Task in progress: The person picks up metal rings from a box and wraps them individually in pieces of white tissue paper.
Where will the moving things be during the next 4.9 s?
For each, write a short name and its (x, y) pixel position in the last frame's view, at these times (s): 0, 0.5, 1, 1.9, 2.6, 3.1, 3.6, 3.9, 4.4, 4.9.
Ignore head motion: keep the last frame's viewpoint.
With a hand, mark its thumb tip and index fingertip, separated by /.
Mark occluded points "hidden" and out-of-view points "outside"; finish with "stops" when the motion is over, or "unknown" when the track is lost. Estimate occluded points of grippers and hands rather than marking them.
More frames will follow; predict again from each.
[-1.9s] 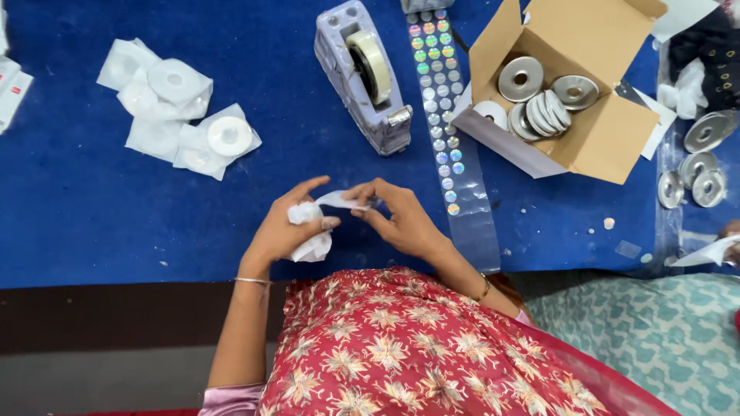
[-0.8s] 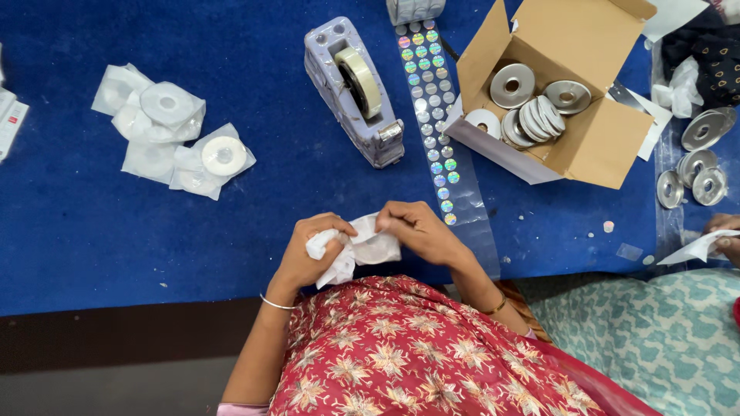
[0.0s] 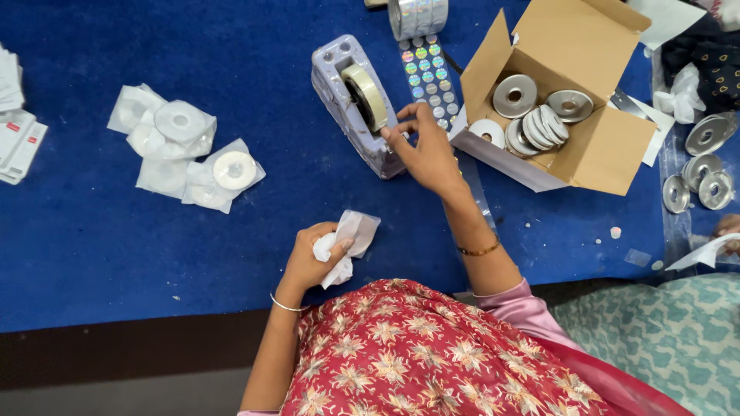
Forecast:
bunch of white tissue sleeves: (332, 259) (326, 261) (326, 256) (342, 257) (328, 250) (316, 258) (213, 205) (328, 237) (344, 250) (322, 251)
tissue-wrapped metal ring: (357, 232) (351, 233) (339, 222) (343, 225) (333, 219) (327, 219) (171, 194) (145, 128) stops
strip of clear tape: hidden (409, 165) (385, 187) (362, 232) hidden hidden hidden hidden hidden hidden
left hand: (351, 243)/(349, 235) (347, 245)/(345, 238) (337, 235)/(332, 216) (346, 244)/(347, 221) (333, 236)/(332, 220) (324, 237)/(323, 223) (191, 184)/(201, 178) (330, 209)/(330, 192) (358, 242)/(362, 206) (341, 231)/(341, 202)
right hand: (388, 133)/(404, 118) (417, 170)/(416, 154) (391, 183)/(384, 192) (366, 224)/(368, 239) (345, 218)/(347, 225) (328, 221)/(349, 225) (347, 223)/(357, 208) (343, 234)/(340, 210) (373, 195)/(374, 192) (374, 195)/(382, 177)

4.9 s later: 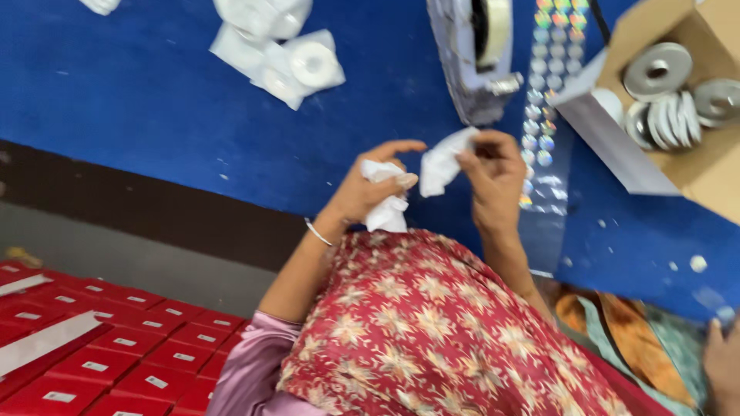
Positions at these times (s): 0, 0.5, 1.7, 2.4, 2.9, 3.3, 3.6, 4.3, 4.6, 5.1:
bunch of white tissue sleeves: (385, 196) (388, 189) (394, 204) (400, 214) (400, 201) (399, 189) (398, 182) (400, 193) (414, 207) (417, 212)
white tissue sleeve: (445, 161) (430, 162) (454, 187) (465, 178) (443, 171) (439, 175) (446, 170) (463, 162) (459, 170) (462, 177)
left hand: (412, 182)/(421, 152) (406, 160)/(411, 155) (419, 192)/(422, 170) (433, 220)/(438, 178) (424, 179)/(430, 166) (423, 168)/(417, 166) (424, 162)/(415, 159) (427, 182)/(425, 153) (430, 205)/(432, 195) (426, 209)/(427, 199)
right hand: (460, 155)/(475, 137) (445, 163)/(460, 138) (500, 166)/(469, 170) (487, 160)/(475, 162) (433, 192)/(436, 176) (426, 203)/(438, 174) (442, 188)/(445, 176) (471, 163)/(468, 167) (490, 161)/(467, 171) (467, 178)/(485, 163)

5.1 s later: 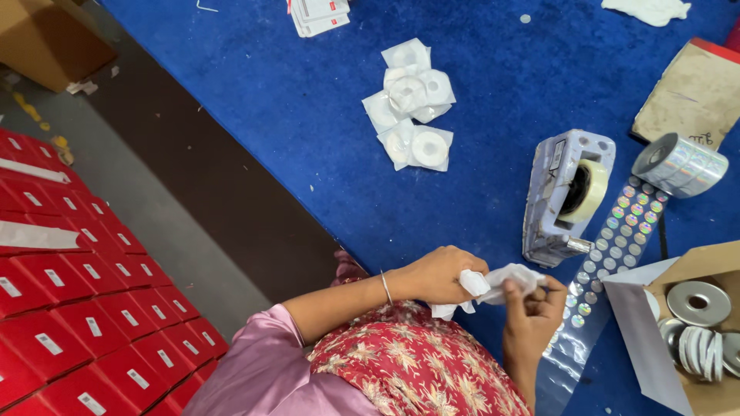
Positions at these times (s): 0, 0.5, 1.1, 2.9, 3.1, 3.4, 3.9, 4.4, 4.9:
bunch of white tissue sleeves: (465, 292) (458, 268) (455, 269) (446, 272) (450, 274) (450, 271) (462, 271) (440, 264) (443, 279)
white tissue sleeve: (513, 281) (501, 269) (496, 267) (490, 272) (490, 278) (482, 288) (495, 283) (494, 271) (482, 290)
shiny metal ring: (697, 303) (697, 303) hidden (631, 292) (532, 278) (489, 289) (495, 288) hidden hidden
left hand: (475, 293)/(477, 285) (482, 271)/(495, 250) (487, 259)/(477, 259) (473, 250)/(468, 261) (479, 253)/(473, 265) (486, 270)/(463, 268) (494, 261)/(487, 262) (467, 267)/(477, 246) (469, 279)/(479, 274)
right hand: (516, 284)/(535, 278) (517, 274)/(540, 279) (504, 274)/(528, 278) (628, 300)/(654, 313) (550, 281)/(571, 286) (504, 290)/(509, 289) (513, 289)/(505, 270) (512, 290)/(516, 274) (495, 295)/(496, 281)

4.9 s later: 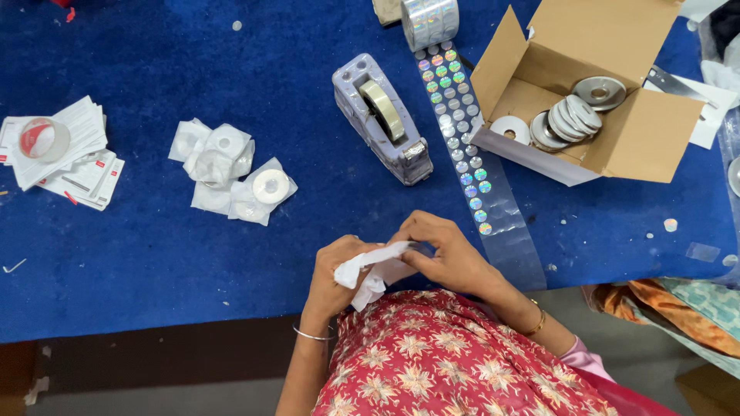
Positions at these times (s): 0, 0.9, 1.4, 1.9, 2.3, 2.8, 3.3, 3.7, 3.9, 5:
bunch of white tissue sleeves: (358, 281) (345, 273) (349, 272) (340, 268) (336, 268) (359, 267) (373, 266) (371, 259) (369, 255) (364, 262)
white tissue sleeve: (391, 259) (397, 255) (372, 241) (361, 236) (353, 236) (367, 229) (373, 224) (372, 220) (370, 217) (371, 225)
shiny metal ring: hidden (397, 257) (372, 243) (361, 239) (353, 238) hidden hidden hidden hidden hidden
strip of clear tape: hidden hidden hidden (395, 152) (417, 178) (399, 193) (384, 223) (393, 219) (392, 218) hidden
left hand: (377, 259)/(381, 246) (366, 259)/(366, 234) (363, 246)/(361, 232) (350, 240)/(348, 227) (344, 240)/(340, 225) (360, 256)/(366, 231) (373, 249)/(370, 240) (369, 250)/(371, 226) (371, 252)/(369, 218) (374, 239)/(357, 226)
right hand: (401, 256)/(391, 245) (401, 251)/(410, 235) (399, 135)/(413, 115) (402, 138)/(405, 102) (419, 173)/(414, 180) (402, 190)/(404, 206) (383, 224)/(402, 238) (401, 218)/(399, 210) (401, 218)/(398, 216) (382, 230)/(376, 233)

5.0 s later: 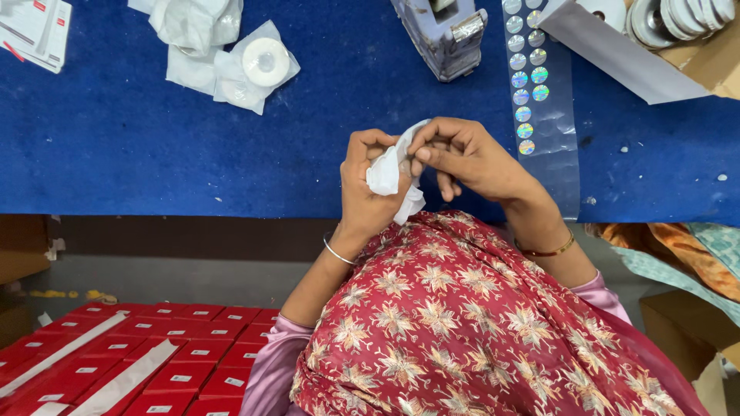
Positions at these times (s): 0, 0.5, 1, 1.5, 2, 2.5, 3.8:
bunch of white tissue sleeves: (392, 185) (379, 175) (382, 199) (349, 170) (411, 182) (402, 185) (388, 178)
white tissue sleeve: (410, 141) (403, 133) (406, 131) (299, 57) stops
shiny metal ring: hidden (402, 135) (406, 131) (301, 62) stops
white tissue sleeve: hidden hidden hidden hidden hidden (477, 136) (446, 144)
left hand: (410, 160)/(391, 139) (390, 142)/(371, 130) (400, 177)/(388, 165) (363, 151)/(345, 129) (424, 184)/(422, 153) (414, 177)/(427, 145) (394, 150)/(392, 153)
right hand: (422, 149)/(412, 151) (422, 176)/(413, 178) (413, 145)/(410, 116) (380, 164)/(377, 131) (451, 151)/(451, 144) (492, 130)/(496, 132) (472, 146)/(485, 136)

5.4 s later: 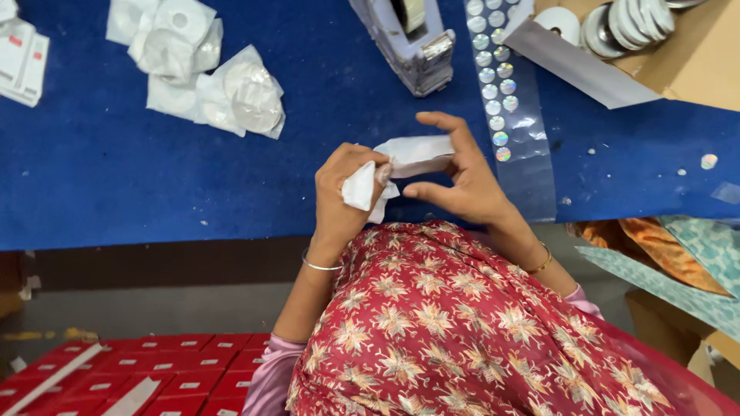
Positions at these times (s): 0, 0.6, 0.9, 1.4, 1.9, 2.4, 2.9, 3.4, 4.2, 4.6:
bunch of white tissue sleeves: (368, 191) (363, 186) (353, 185) (353, 189) (353, 188) (359, 197) (360, 189) (364, 197) (370, 209) (366, 209)
white tissue sleeve: (416, 155) (415, 142) (406, 139) (396, 143) (403, 144) (405, 160) (403, 148) (403, 165) (411, 159) (414, 185)
shiny metal ring: hidden hidden outside (453, 126) (474, 112) (425, 148) (409, 146) (393, 172) hidden hidden
left hand: (391, 167)/(386, 157) (362, 154)/(357, 151) (352, 154)/(347, 149) (352, 156)/(348, 150) (351, 156)/(347, 151) (362, 164)/(356, 157) (360, 156)/(354, 153) (387, 174)/(385, 157) (391, 190)/(387, 182) (397, 213)/(393, 167)
right hand: (408, 192)/(421, 119) outside (706, 17)/(709, 1) (466, 127)/(492, 111) (487, 111)/(514, 97) (447, 136)/(437, 126) (428, 152)/(425, 110) (427, 165)/(426, 148) (420, 200)/(419, 139) (420, 178)/(424, 172)

